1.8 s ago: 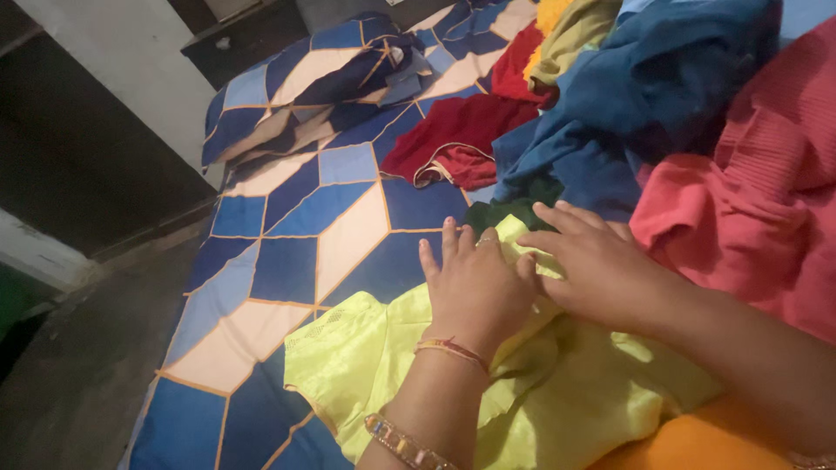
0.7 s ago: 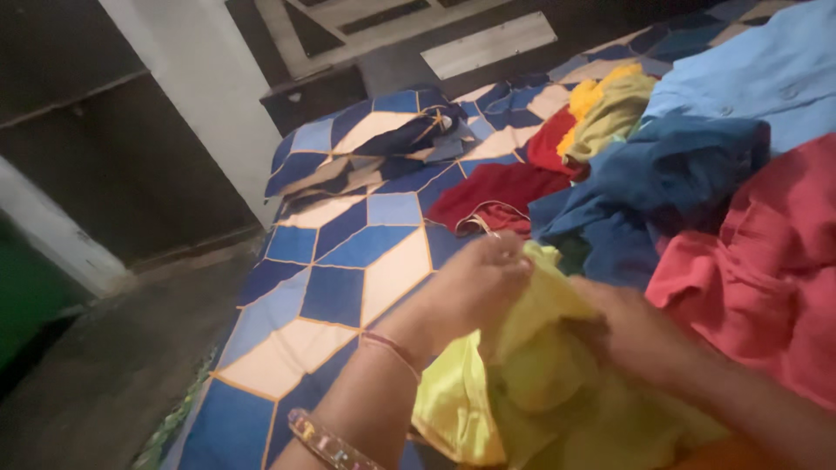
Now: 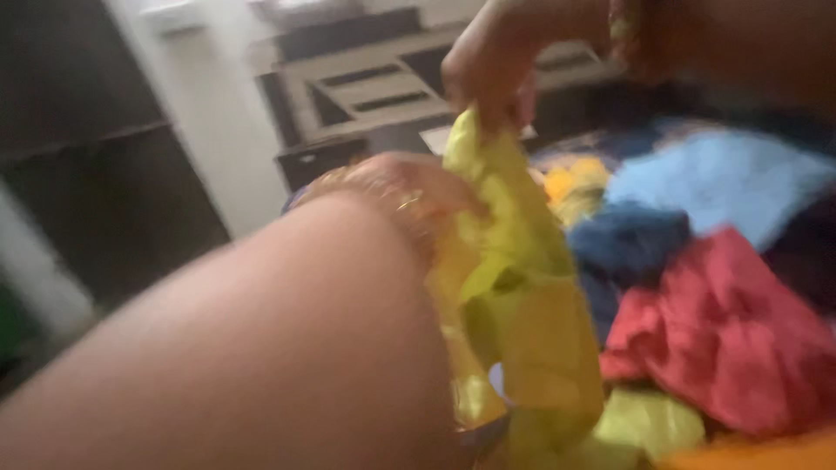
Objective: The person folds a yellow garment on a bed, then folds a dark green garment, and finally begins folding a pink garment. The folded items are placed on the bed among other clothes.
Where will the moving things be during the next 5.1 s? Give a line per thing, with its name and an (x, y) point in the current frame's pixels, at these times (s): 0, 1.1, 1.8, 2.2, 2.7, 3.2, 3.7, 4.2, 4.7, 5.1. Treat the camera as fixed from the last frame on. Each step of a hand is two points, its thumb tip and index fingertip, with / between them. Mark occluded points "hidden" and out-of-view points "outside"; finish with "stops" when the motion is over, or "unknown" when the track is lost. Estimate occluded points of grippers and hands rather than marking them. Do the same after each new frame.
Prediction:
yellow-green satin blouse: (529, 313) (542, 303) (494, 272) (497, 285) (488, 281) (473, 246) (440, 252) (496, 264) (408, 279) (448, 298)
left hand: (486, 227)/(482, 213) (461, 202)/(451, 208) (394, 141)/(395, 143) (398, 207)/(386, 201) (431, 163)/(429, 172) (320, 145)/(315, 146) (351, 180)/(327, 156) (440, 158)/(434, 164) (339, 176)/(340, 190) (374, 212)/(360, 204)
right hand: (495, 231)/(475, 207) (492, 173)/(476, 161) (539, 239)/(526, 236) (520, 182)/(513, 178) (465, 194)/(470, 179) (509, 268)/(514, 268) (435, 117)/(427, 133) (407, 70)/(395, 84) (366, 261)/(366, 258) (452, 208)/(446, 225)

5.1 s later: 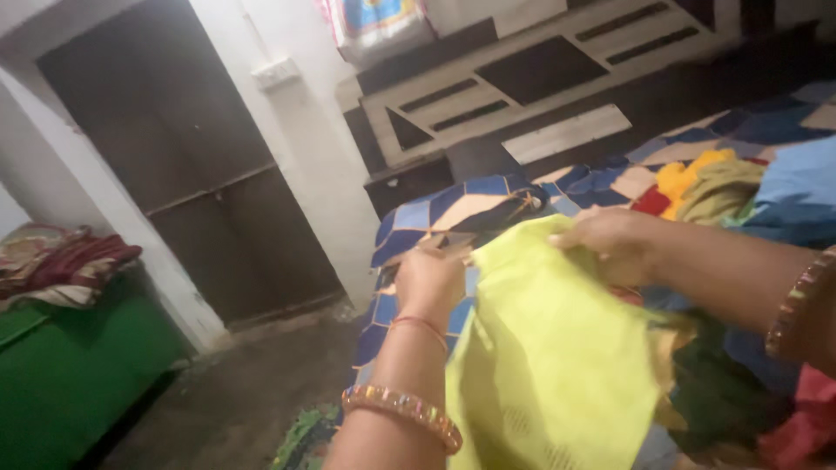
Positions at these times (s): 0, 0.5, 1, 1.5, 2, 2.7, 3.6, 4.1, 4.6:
yellow-green satin blouse: (555, 346) (608, 444) (611, 439) (575, 393) (587, 368) (578, 371) (594, 359) (617, 355) (607, 357)
left hand: (460, 253)/(442, 242) outside/(564, 446) outside outside/(580, 395) (514, 352)/(505, 348) (524, 413)/(518, 379) (631, 399)/(617, 407) (650, 394)/(634, 397) (579, 384)/(578, 391)
right hand: (548, 239)/(542, 258) (635, 466)/(626, 416) (658, 457)/(648, 430) (659, 416)/(651, 355) (661, 347)/(653, 347) (656, 415)/(629, 382) (695, 348)/(673, 307) (669, 352)/(672, 353) (658, 356)/(658, 359)

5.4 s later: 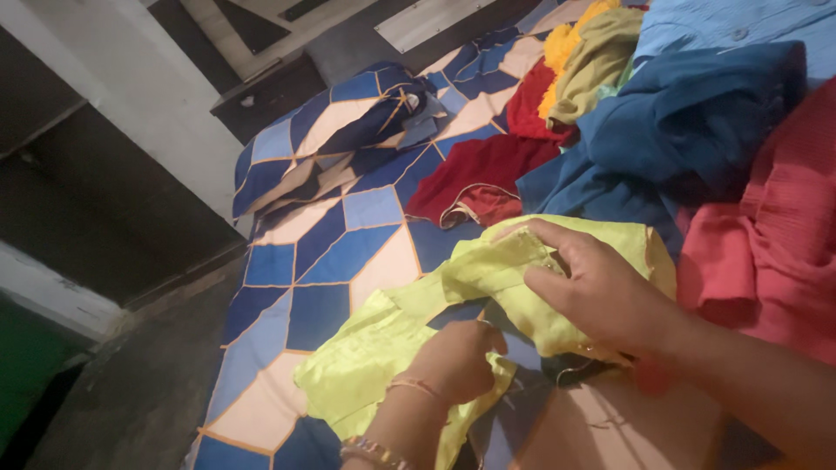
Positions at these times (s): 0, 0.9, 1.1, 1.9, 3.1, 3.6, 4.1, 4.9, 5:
yellow-green satin blouse: (470, 287) (480, 285) (481, 289) (467, 321) (511, 320) (522, 336) (519, 349) stops
left hand: (482, 372)/(501, 354) (468, 307)/(459, 310) (469, 252)/(451, 272) (312, 136)/(335, 178) (415, 271)/(427, 270) (415, 279)/(423, 274) (424, 287)/(432, 280) (426, 299)/(427, 285) (431, 298)/(433, 291)
right hand: (529, 277)/(498, 238) (522, 250)/(514, 230) (526, 233)/(508, 201) (373, 106)/(351, 118) (438, 283)/(432, 284) (459, 283)/(456, 287) (457, 286)/(449, 286) (458, 285)/(452, 284) (462, 285)/(456, 282)

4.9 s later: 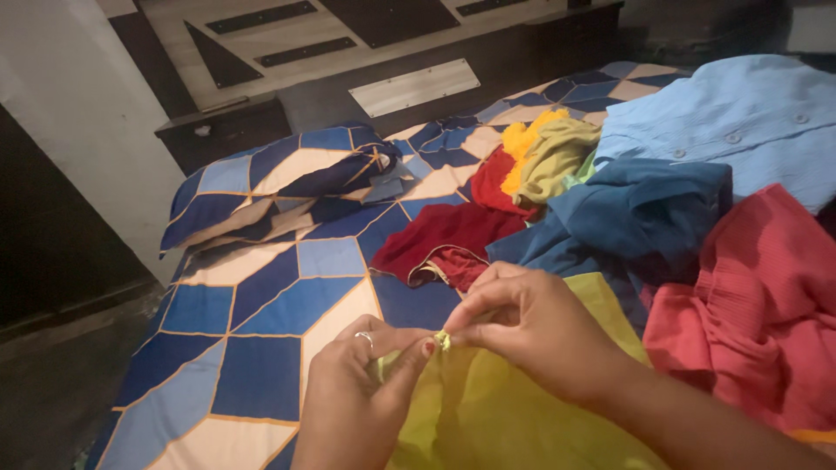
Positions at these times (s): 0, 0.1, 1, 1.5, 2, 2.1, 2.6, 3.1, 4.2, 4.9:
yellow-green satin blouse: (516, 398) (517, 401) (514, 412) (514, 398) (514, 399) (514, 400) (507, 402) stops
left hand: (426, 348)/(425, 334) (431, 348)/(431, 341) (441, 357)/(425, 335) (408, 357)/(430, 357) (410, 362)/(429, 371) (415, 364)/(434, 370) (419, 368)/(425, 378) (416, 360)/(426, 381) (407, 363)/(418, 377) (402, 362)/(415, 386)
right hand: (459, 336)/(452, 335) (461, 337)/(453, 334) (457, 326)/(454, 320) (422, 372)/(442, 357) (441, 384)/(439, 342) (439, 391)/(436, 338) (451, 358)/(444, 347) (443, 368)/(434, 354) (433, 393)/(424, 370) (435, 392)/(424, 369)

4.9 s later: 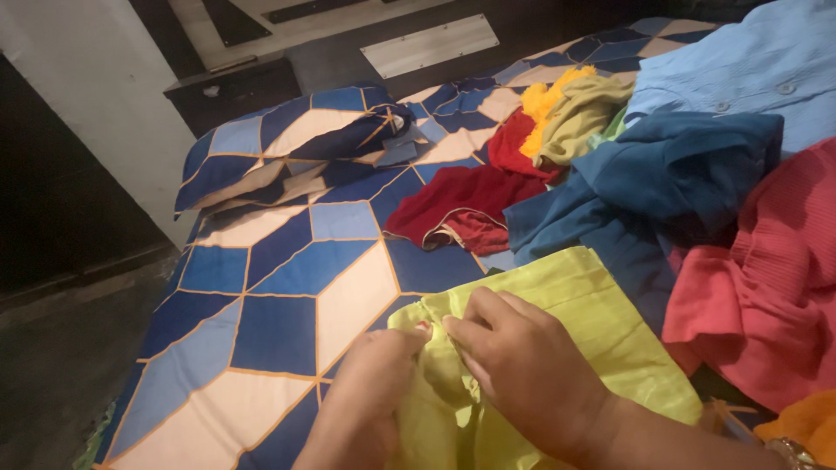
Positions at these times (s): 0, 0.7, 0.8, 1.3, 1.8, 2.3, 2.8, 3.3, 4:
yellow-green satin blouse: (529, 366) (512, 381) (511, 380) (508, 371) (510, 366) (508, 367) (508, 368) (509, 365) (494, 368)
left hand: (423, 325)/(436, 349) (426, 349)/(442, 346) (418, 342)/(435, 339) (437, 333)/(439, 331) (429, 331)/(439, 324) (430, 326)/(438, 323) (429, 324)/(435, 317) (428, 327)/(423, 312) (437, 332)/(435, 338)
right hand: (460, 354)/(449, 330) (476, 350)/(470, 333) (480, 351)/(470, 341) (467, 328)/(457, 328) (459, 347)/(449, 338) (458, 346)/(451, 337) (457, 355)/(456, 343) (465, 373)/(472, 361) (471, 337)/(458, 336)

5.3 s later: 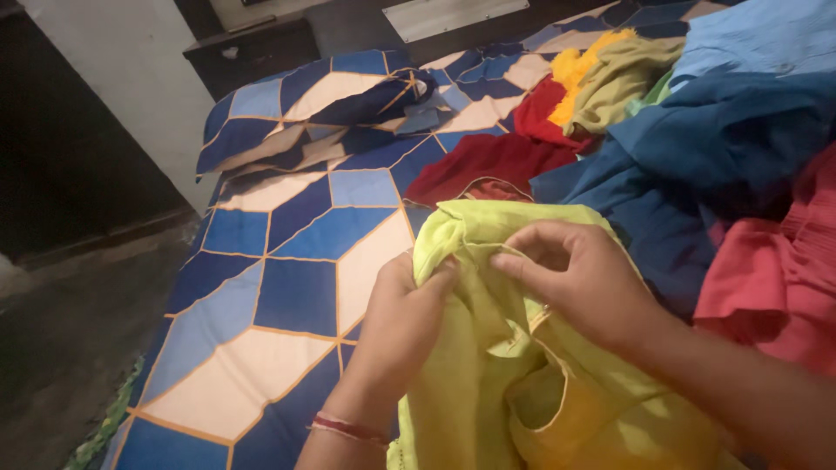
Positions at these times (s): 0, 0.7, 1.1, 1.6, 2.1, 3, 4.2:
yellow-green satin blouse: (529, 346) (530, 356) (523, 346) (522, 342) (528, 334) (530, 327) (516, 341)
left hand: (457, 259)/(472, 257) (467, 261)/(476, 244) (504, 298)/(504, 263) (479, 303)/(470, 281) (467, 298)/(479, 285) (447, 303)/(464, 310) (444, 312)/(431, 333)
right hand: (504, 261)/(505, 264) (494, 278)/(491, 278) (499, 288)/(505, 289) (502, 269)/(497, 264) (489, 305)/(482, 293) (483, 302)/(478, 301) (476, 335)/(473, 317)

